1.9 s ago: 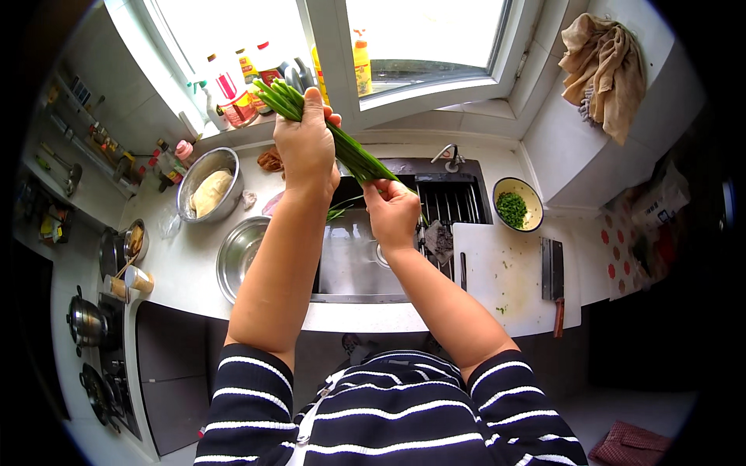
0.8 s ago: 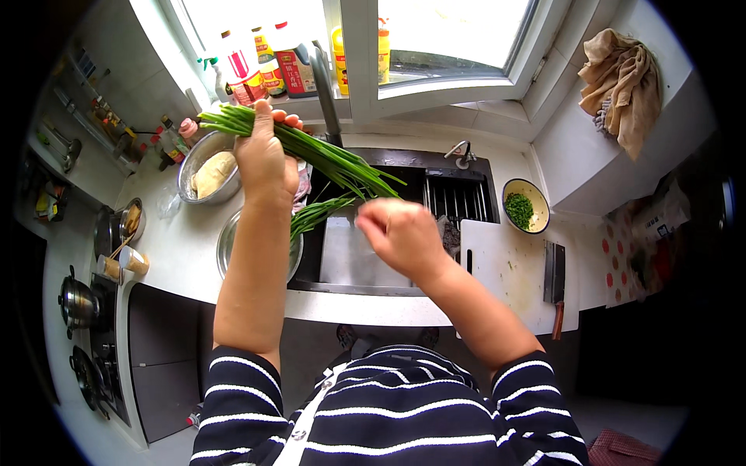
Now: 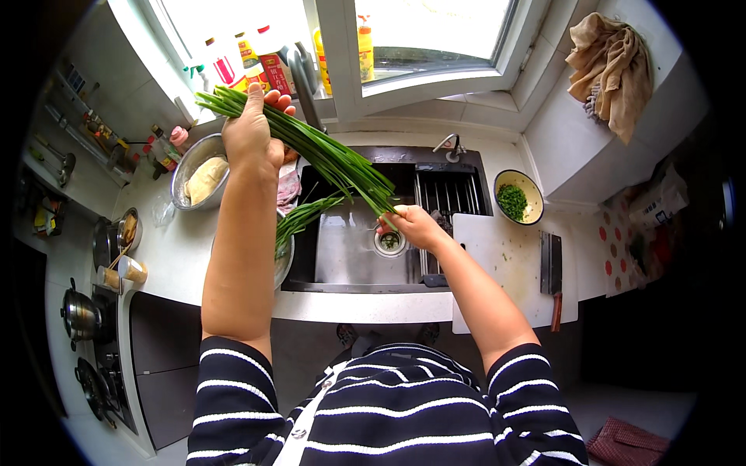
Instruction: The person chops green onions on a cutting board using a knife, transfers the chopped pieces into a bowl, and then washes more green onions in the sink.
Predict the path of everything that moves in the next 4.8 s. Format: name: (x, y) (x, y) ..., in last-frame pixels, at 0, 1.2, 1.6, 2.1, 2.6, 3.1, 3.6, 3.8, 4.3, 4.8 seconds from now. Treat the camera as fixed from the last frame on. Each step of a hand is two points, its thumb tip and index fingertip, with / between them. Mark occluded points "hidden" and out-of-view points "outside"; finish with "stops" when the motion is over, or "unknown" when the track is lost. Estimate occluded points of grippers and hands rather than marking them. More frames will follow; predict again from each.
bunch of green onions: (305, 140) (399, 171) (422, 188) (400, 186) (372, 183) (320, 187) (406, 161) (416, 165) (398, 171) (362, 171)
left hand: (255, 85)/(262, 91) (312, 141)/(325, 146) (319, 170)/(334, 175) (302, 179)/(315, 182) (281, 183)/(293, 183) (229, 174)/(242, 174) (433, 151)/(429, 145) (441, 164)/(434, 157) (422, 157)/(416, 160) (367, 139)/(368, 130)
right hand: (382, 214)/(380, 223) (509, 201)/(512, 200) (496, 186)/(500, 179) (471, 174)/(475, 175) (448, 174)/(443, 174) (508, 162)/(505, 158) (465, 134)/(461, 129) (467, 153)/(467, 147) (467, 134)/(470, 131) (420, 195)/(415, 176)

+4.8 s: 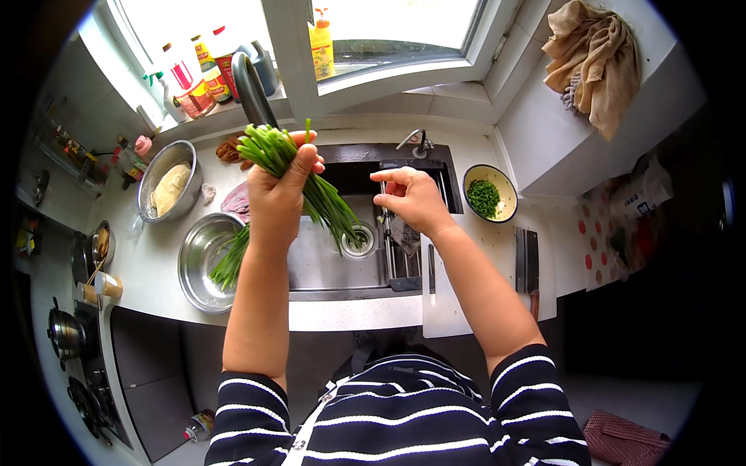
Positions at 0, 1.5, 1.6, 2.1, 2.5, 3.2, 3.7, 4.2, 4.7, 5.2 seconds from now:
bunch of green onions: (305, 184) (456, 269) (478, 260) (512, 274) (487, 278) (494, 283) (491, 289) (491, 288) (498, 286) (505, 276)
cleaver with wooden handle: (527, 266) (546, 265) (555, 266) (571, 262) (555, 273) (532, 275) (510, 286) (509, 273) (545, 256) (543, 254)
left hand: (308, 148)/(312, 137) (410, 245)/(419, 248) (447, 228)/(452, 232) (542, 272)/(543, 267) (518, 292)/(511, 260) (496, 298)/(491, 266) (490, 295)/(491, 277) (494, 300)/(490, 277) (514, 302)/(510, 260) (514, 262)/(513, 261)
right hand: (379, 201)/(373, 180) (545, 303)/(550, 298) (551, 305)/(558, 301) (564, 302)/(570, 299) (556, 307)/(561, 303) (545, 310)/(545, 305) (524, 321)/(524, 315) (522, 303)/(522, 295) (559, 289)/(558, 283) (553, 288)/(553, 281)

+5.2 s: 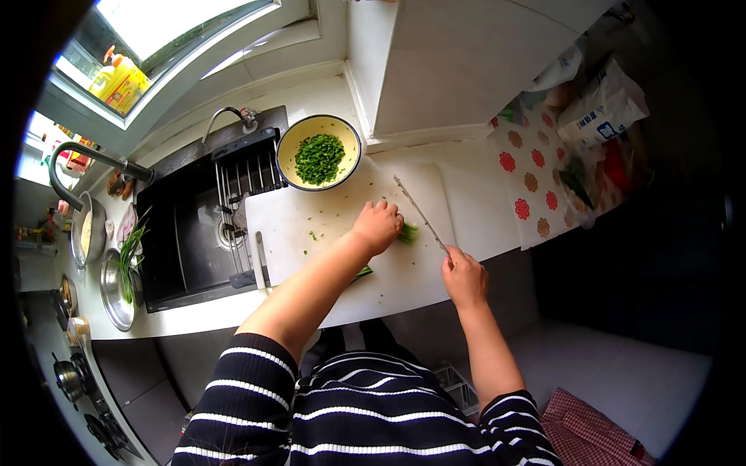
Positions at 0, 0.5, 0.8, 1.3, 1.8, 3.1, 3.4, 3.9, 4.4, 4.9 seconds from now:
bunch of green onions: (379, 247) (333, 269) (333, 263) (346, 262) (349, 248) (353, 254) (351, 252) (345, 254) (346, 263) (350, 258)
cleaver with wooden handle: (421, 214) (409, 218) (400, 221) (403, 225) (406, 225) (390, 245) (384, 241) (397, 238) (343, 283) (337, 288)
left hand: (389, 227)/(391, 225) (334, 231)/(340, 227) (332, 252)/(328, 224) (360, 280)/(357, 264) (362, 254)/(321, 204) (368, 260)/(357, 229) (369, 262)/(353, 228) (359, 287)/(330, 230) (334, 300)/(321, 281) (328, 294)/(326, 293)
right hand: (448, 258)/(448, 249) (435, 259)/(437, 251) (428, 263)/(429, 254) (427, 267)/(429, 257) (429, 267)/(433, 258) (409, 286)/(410, 276) (409, 287)/(409, 274) (421, 283)/(421, 270) (383, 320)/(378, 308) (377, 323)/(374, 311)

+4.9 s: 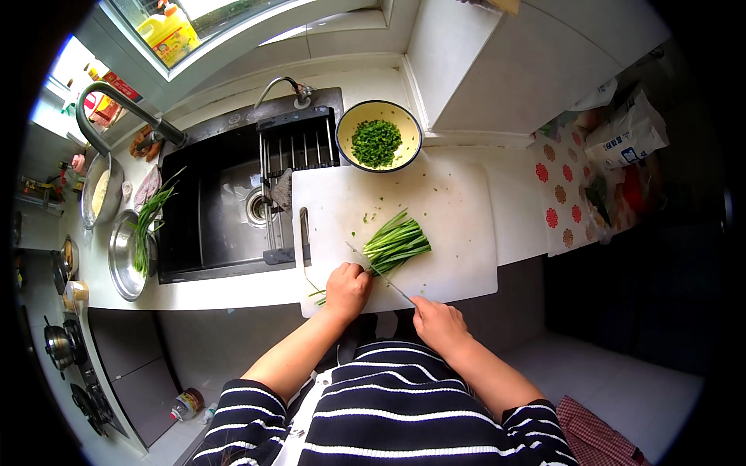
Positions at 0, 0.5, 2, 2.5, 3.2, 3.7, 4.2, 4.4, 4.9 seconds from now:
cleaver with wooden handle: (380, 274) (361, 267) (428, 238) (428, 239) (427, 239) (425, 237) (417, 240) (419, 241) (424, 231)
left hand: (368, 280)/(366, 278) (354, 276)/(350, 278) (405, 243)/(383, 210) (337, 234)/(325, 237) (356, 207)/(352, 206) (412, 254)/(389, 218) (408, 261)/(393, 223) stops
right hand: (418, 312)/(415, 300) (411, 301)/(403, 287) (454, 282)/(451, 270) (453, 283)/(451, 271) (453, 281)/(451, 271) (451, 281)/(449, 272) (449, 286)/(447, 274) (450, 286)/(448, 274) (454, 281)/(451, 268)

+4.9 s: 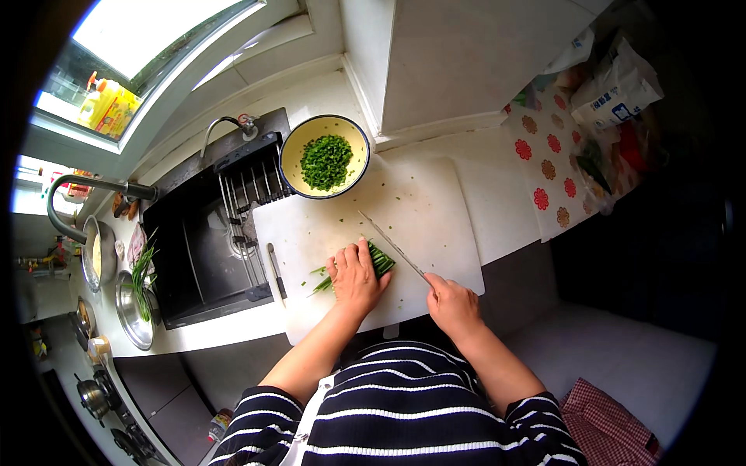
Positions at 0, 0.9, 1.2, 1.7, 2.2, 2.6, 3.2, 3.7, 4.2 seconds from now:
bunch of green onions: (365, 264) (362, 266) (354, 271) (353, 274) stops
cleaver with wooden handle: (393, 245) (385, 248) (371, 257) (371, 256) (367, 252) (354, 242) (373, 260) (358, 251) (363, 258)
left hand: (387, 275)/(359, 240) (386, 273)/(361, 247) (382, 271)/(362, 252) (379, 271)/(375, 255) (377, 269)/(379, 263) (379, 270)/(378, 265) (375, 273)/(380, 260) (378, 274)/(378, 268) (376, 270)/(379, 260)
right hand: (432, 292)/(427, 279) (428, 292)/(423, 278) (424, 298)/(418, 284) (421, 296)/(419, 286) (422, 285)/(420, 287) (407, 275)/(404, 275) (427, 290)/(424, 289) (413, 280)/(411, 279) (422, 286)/(419, 286)

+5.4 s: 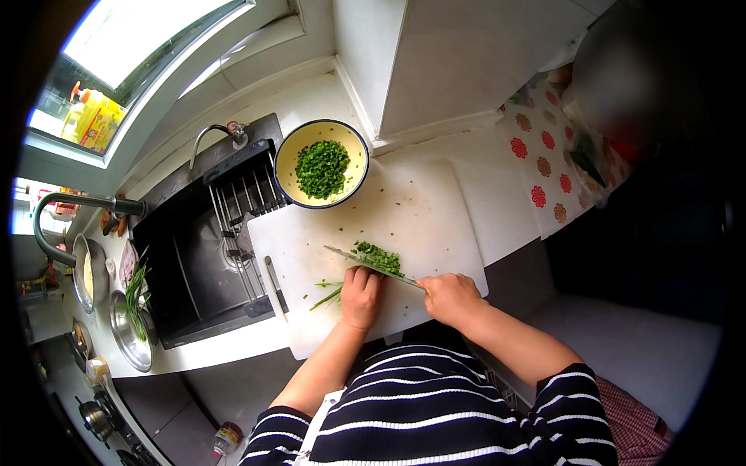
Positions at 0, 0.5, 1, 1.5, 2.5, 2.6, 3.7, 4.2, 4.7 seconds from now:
cleaver with wooden handle: (372, 266) (351, 257) (352, 250) (368, 269) (360, 250) (360, 250) (359, 269) (349, 251) (357, 265)
left hand: (382, 277)/(381, 272) (383, 278)/(382, 274) (384, 285)/(382, 270) (379, 281)/(380, 273) (384, 288)/(364, 266) (383, 288)/(363, 266) (379, 284)/(377, 280) (379, 286)/(372, 276) (377, 285)/(370, 273)
right hand: (431, 292)/(424, 289) (411, 285)/(405, 280) (411, 278)/(403, 272) (430, 294)/(424, 291) (415, 277)/(406, 272) (415, 278)/(407, 272) (421, 295)/(419, 294) (400, 276)/(403, 278) (414, 289)/(415, 291)

